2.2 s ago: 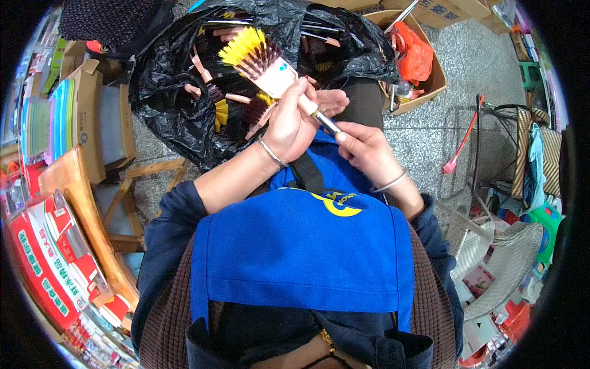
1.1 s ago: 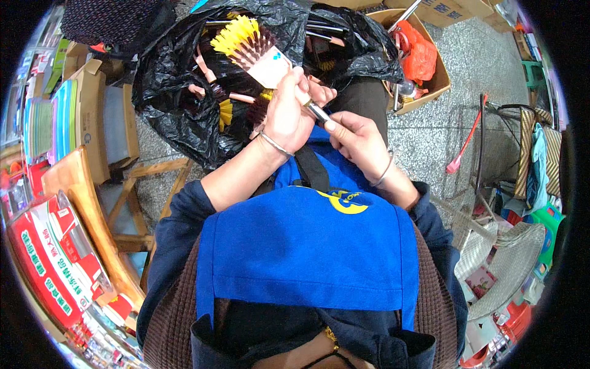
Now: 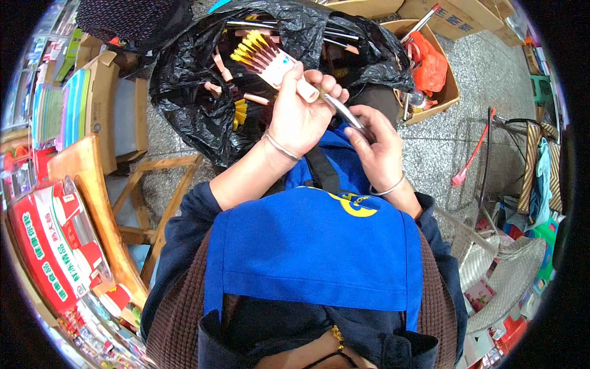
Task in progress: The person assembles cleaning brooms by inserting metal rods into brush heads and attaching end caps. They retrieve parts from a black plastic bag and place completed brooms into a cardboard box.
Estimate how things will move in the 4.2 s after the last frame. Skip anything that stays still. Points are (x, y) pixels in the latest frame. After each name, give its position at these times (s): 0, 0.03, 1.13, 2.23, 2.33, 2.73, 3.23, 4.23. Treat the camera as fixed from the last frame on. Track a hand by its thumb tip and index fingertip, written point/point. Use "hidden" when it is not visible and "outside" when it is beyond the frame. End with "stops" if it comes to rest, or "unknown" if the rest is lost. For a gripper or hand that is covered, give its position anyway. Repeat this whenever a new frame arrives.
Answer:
pink brush head with yellow and brown bristles: (273, 63) (272, 63) (264, 60) (264, 43) (256, 39) (239, 49) (236, 26) (235, 57)
shiny metal rod: (355, 123) (359, 122) (379, 133) (339, 125) (340, 124) (354, 123) (340, 111) (356, 119)
left hand: (293, 62)/(314, 81) (292, 62)/(317, 77) (289, 62)/(326, 67) (299, 61)/(311, 82) (290, 53)/(305, 75) (277, 55)/(289, 73) (275, 40)/(292, 54) (268, 51)/(278, 70)
right hand: (346, 130)/(351, 112) (350, 129)/(354, 111) (357, 129)/(360, 110) (340, 134)/(336, 128) (336, 135)/(335, 119) (350, 134)/(345, 108) (347, 126)/(338, 106) (357, 131)/(356, 111)

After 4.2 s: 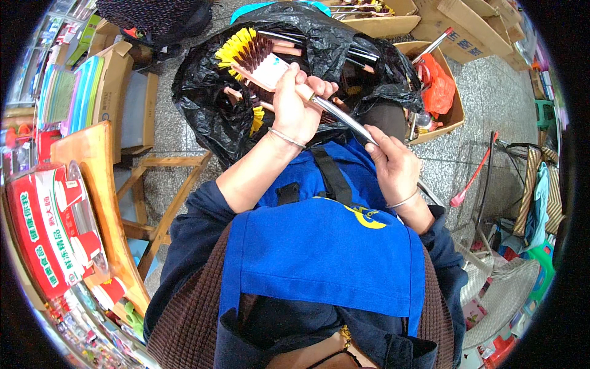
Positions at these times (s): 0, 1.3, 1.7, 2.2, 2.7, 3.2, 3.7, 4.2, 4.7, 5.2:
pink brush head with yellow and brown bristles: (259, 64) (252, 9) outside outside outside hidden hidden hidden hidden hidden
shiny metal rod: (369, 137) (348, 104) (403, 67) (388, 31) (336, 3) hidden hidden hidden hidden hidden
left hand: (292, 62)/(300, 82) (275, 29)/(309, 30) (290, 79)/(308, 78) (300, 119)/(309, 116) (297, 123)/(304, 120) (285, 114)/(290, 112) (314, 126)/(313, 119) (336, 123)/(333, 103) (303, 64)/(300, 58) (299, 76)/(298, 50)
right hand: (368, 148)/(369, 129) (383, 160)/(377, 165) (407, 127)/(397, 136) (385, 39)/(382, 49) (320, 112)/(317, 103) (350, 118)/(346, 108) (342, 139)/(335, 136) (338, 151)/(334, 148) (343, 149)/(337, 144) (338, 140)/(325, 133)

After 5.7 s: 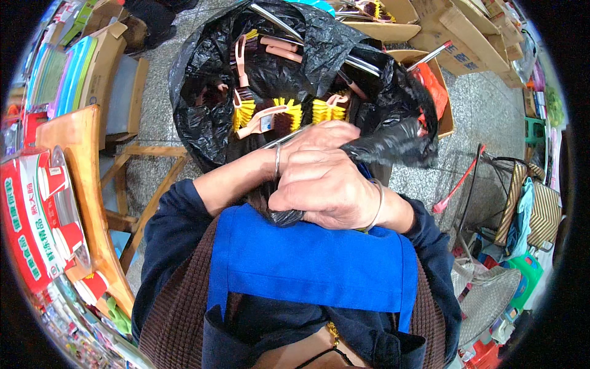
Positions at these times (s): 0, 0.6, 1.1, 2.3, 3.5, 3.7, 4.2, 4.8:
black plastic bag: (295, 97) (293, 100) (335, 120) (313, 117) (300, 103) (305, 106) (318, 110) (305, 113)
left hand: (340, 153)/(354, 133) (322, 83)/(330, 75) (368, 219)/(363, 212) (300, 145)/(297, 134) (209, 91)/(203, 77) (195, 88)/(197, 80) (189, 70)/(197, 68) (311, 170)/(320, 159)
right hand: (298, 214)/(280, 203) (395, 80)/(392, 75) (515, 128)/(508, 101) (504, 149)/(525, 125) (306, 65)/(303, 36) (314, 62)/(312, 46) (274, 173)/(276, 170) (381, 84)/(382, 70)

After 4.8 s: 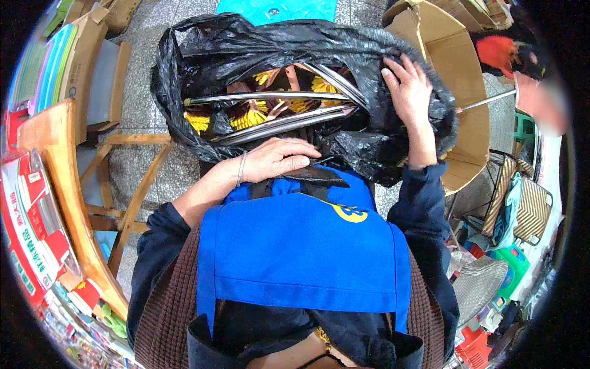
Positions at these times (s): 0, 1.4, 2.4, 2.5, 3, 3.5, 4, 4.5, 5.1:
black plastic bag: (302, 100) (300, 95) (293, 89) (293, 89) (291, 89) (301, 85) stops
pink brush head with yellow and brown bristles: (268, 77) (268, 77) (268, 77) (268, 77) (268, 77) (271, 64) (273, 63) (267, 84) (302, 58)
shiny metal rod: (272, 96) (272, 96) (268, 84) (267, 67) (315, 60) (318, 91) (339, 85) (333, 81) (337, 62)
left hand: (308, 161)/(316, 148) (235, 43)/(236, 28) (206, 113)/(199, 107) (214, 115)/(207, 105) (303, 154)/(305, 150) (278, 78)/(262, 44) (281, 75)/(264, 48) (251, 79)/(256, 48) (322, 126)/(341, 112)
right hand: (381, 72)/(383, 58) (367, 38)/(366, 29) (279, 96)/(287, 86) (284, 83)/(294, 75) (355, 114)/(349, 109) (338, 135)/(335, 132) (347, 136)/(348, 130) (336, 125)/(321, 101) (322, 96)/(318, 74)

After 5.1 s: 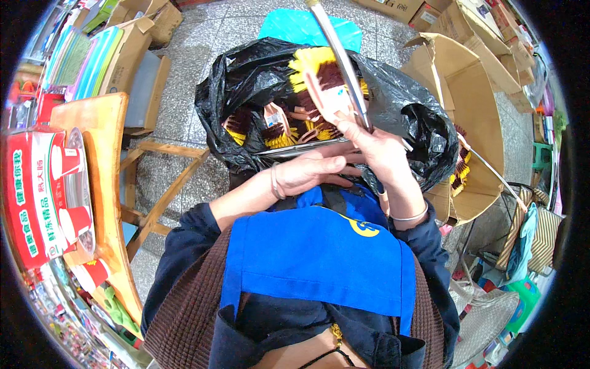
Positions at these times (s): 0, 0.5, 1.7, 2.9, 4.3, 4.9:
pink brush head with yellow and brown bristles: (325, 88) (257, 64) (221, 65) (205, 40) (273, 68) (281, 74)
shiny metal rod: (356, 94) (357, 112) (359, 137) (334, 139) (368, 151) (373, 158)
left hand: (341, 148)/(359, 140) (283, 68)/(316, 66) (253, 63)/(282, 62) (236, 46)/(247, 61) (304, 74)/(332, 83) (312, 80)/(338, 90)
right hand: (342, 123)/(340, 104) (358, 143)/(354, 132) (362, 154)/(367, 142) (363, 176)/(351, 174) (348, 143)/(352, 122) (346, 141)/(350, 121)

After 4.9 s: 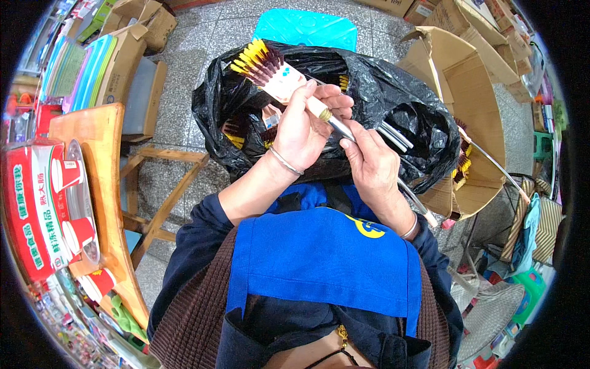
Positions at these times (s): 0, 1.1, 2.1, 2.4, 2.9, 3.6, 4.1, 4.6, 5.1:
pink brush head with yellow and brown bristles: (276, 77) (261, 81) (258, 86) (256, 72) (222, 70) (247, 77) (235, 61) (237, 70) (261, 62)
shiny metal rod: (373, 157) (376, 157) (351, 149) (350, 152) (355, 151) (375, 152) (349, 154) (360, 157) (365, 152)
left hand: (308, 81)/(335, 90) (303, 83)/(322, 98) (304, 89)/(318, 108) (296, 79)/(302, 100) (268, 68)/(277, 86) (285, 76)/(293, 96) (271, 73)/(285, 92) (274, 76)/(286, 95) (302, 73)/(318, 93)
right hand: (345, 141)/(348, 121) (341, 137)/(340, 119) (342, 136)/(335, 145) (333, 150)/(334, 143) (364, 161)/(362, 149) (365, 155)/(366, 137) (350, 159)/(341, 153) (345, 153)/(347, 141) (350, 148)/(354, 137)

